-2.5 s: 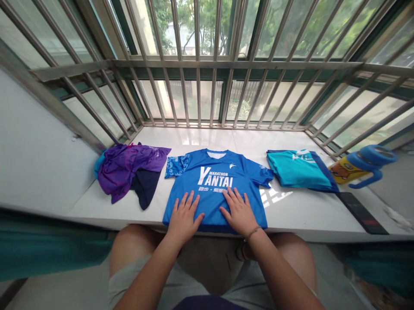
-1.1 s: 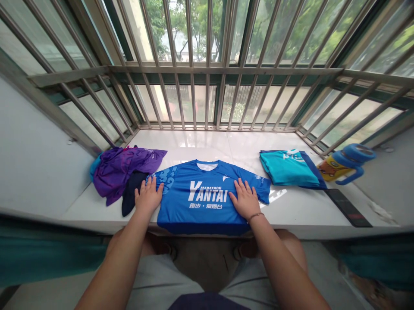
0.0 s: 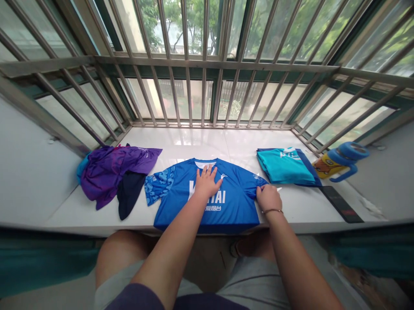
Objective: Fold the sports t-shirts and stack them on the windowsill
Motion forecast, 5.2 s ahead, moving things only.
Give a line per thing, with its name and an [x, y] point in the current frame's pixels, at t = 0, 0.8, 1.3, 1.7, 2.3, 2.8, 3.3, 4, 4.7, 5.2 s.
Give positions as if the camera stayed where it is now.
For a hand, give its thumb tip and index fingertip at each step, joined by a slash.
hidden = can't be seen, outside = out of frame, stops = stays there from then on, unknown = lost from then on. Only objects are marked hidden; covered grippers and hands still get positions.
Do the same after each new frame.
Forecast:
right hand: [260, 184]/[261, 189] [245, 203]/[240, 197] [245, 200]/[243, 199] [252, 200]/[250, 196] [225, 180]/[226, 171] [223, 176]/[226, 167] [221, 175]/[226, 167] [221, 176]/[226, 167] [208, 174]/[209, 172] [182, 166]/[182, 168]

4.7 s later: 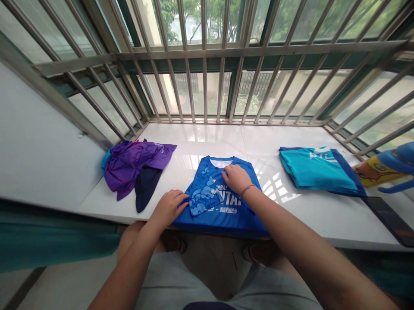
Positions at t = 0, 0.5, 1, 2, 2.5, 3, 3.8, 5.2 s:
blue Yantai marathon t-shirt: [220, 196] [217, 195] [216, 194] [223, 196] [223, 186] [222, 197] [222, 199] [224, 201]
left hand: [187, 202]/[190, 198] [177, 196]/[178, 197] [175, 202]/[182, 197] [203, 157]/[201, 158] [199, 139]/[198, 140] [190, 194]/[190, 197] [189, 169]/[188, 167] [186, 204]/[189, 200]
right hand: [223, 173]/[224, 171] [196, 164]/[197, 165] [197, 162]/[195, 159] [247, 165]/[247, 165] [250, 145]/[249, 145] [258, 192]/[257, 194] [251, 168]/[251, 166] [263, 212]/[258, 206]

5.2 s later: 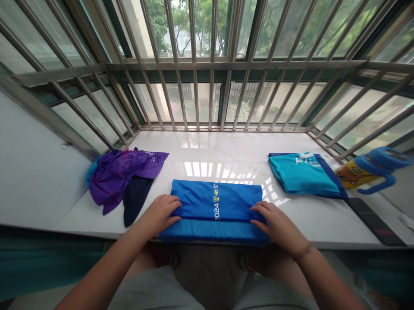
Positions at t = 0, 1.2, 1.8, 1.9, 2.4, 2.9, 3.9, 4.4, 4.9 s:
blue Yantai marathon t-shirt: [216, 209] [216, 204] [218, 185] [219, 186] [220, 187] [219, 187] [225, 200] [225, 197] [227, 196]
left hand: [176, 214]/[180, 210] [183, 177]/[181, 176] [175, 190]/[181, 190] [175, 195]/[181, 195] [174, 202]/[182, 198] [173, 197]/[176, 198] [184, 185]/[184, 177] [190, 178]/[189, 175] [174, 208]/[181, 209]
right hand: [254, 218]/[249, 213] [252, 179]/[252, 178] [262, 196]/[256, 196] [264, 199]/[257, 199] [266, 201]/[261, 202] [257, 192]/[263, 196] [266, 199]/[268, 192] [262, 193]/[261, 192] [278, 211]/[273, 209]

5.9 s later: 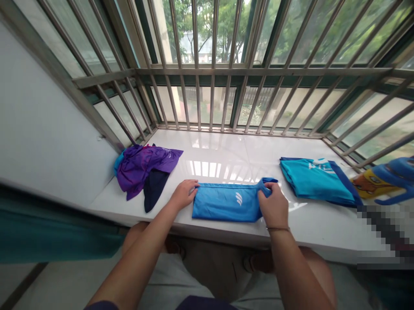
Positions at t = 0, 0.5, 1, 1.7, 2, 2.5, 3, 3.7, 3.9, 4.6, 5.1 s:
blue Yantai marathon t-shirt: [230, 201] [217, 201] [212, 201] [217, 200] [247, 187] [312, 179] stops
left hand: [196, 190]/[200, 187] [196, 187]/[196, 189] [192, 190]/[198, 181] [190, 190]/[195, 187] [190, 189]/[194, 189] [189, 189]/[194, 190] [189, 187]/[192, 185] [176, 185]/[175, 178] [180, 184]/[182, 181] [182, 186]/[183, 185] [132, 176]/[121, 176]
right hand: [260, 190]/[262, 185] [200, 209]/[196, 205] [214, 206]/[214, 206] [233, 197]/[235, 201] [262, 180]/[264, 181] [334, 164]/[343, 169] [268, 213]/[272, 203] [268, 218]/[265, 209] stops

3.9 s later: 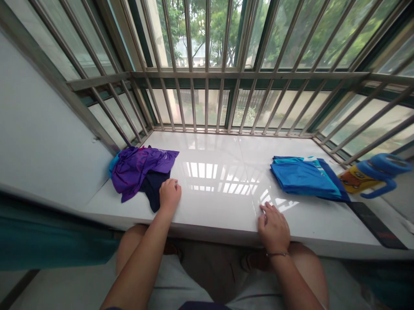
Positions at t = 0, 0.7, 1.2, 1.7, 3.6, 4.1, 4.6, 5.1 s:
purple t-shirt with pink stripes: [140, 167] [140, 167] [140, 166] [169, 171] [213, 284] [237, 295] outside [218, 258]
light blue t-shirt with white logo: [113, 164] [113, 164] [113, 164] [113, 164] [113, 164] [134, 176] [127, 199] [127, 199]
left hand: [176, 185]/[178, 182] [178, 186]/[179, 185] [127, 177]/[116, 177] [184, 199]/[183, 203] [198, 264]/[208, 248] [141, 192]/[134, 192] [211, 288]/[210, 290] [189, 243]/[183, 251]
right hand: [262, 215]/[260, 206] [262, 215]/[259, 205] [262, 214]/[260, 206] [262, 213]/[260, 206] [235, 262]/[234, 281] [245, 260]/[235, 263] [259, 288]/[262, 306] [244, 254]/[249, 269]

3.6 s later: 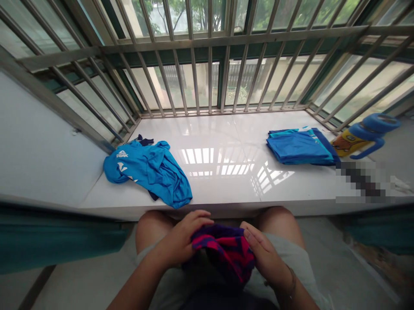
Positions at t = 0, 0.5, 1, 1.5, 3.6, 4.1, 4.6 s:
purple t-shirt with pink stripes: [223, 250] [246, 255] [247, 273] [225, 228] [229, 192] [233, 198] [231, 195]
light blue t-shirt with white logo: [150, 171] [129, 166] [119, 174] stops
left hand: [206, 235]/[214, 221] [140, 181]/[133, 182] [221, 253]/[220, 254] [196, 219]/[191, 226] [76, 140]/[87, 156] [201, 195]/[199, 181] [202, 196]/[204, 197]
right hand: [241, 228]/[241, 244] [250, 226]/[241, 230] [267, 245]/[270, 259] [249, 221]/[255, 233] [344, 175]/[342, 173] [280, 182]/[281, 182] [276, 191]/[277, 192]

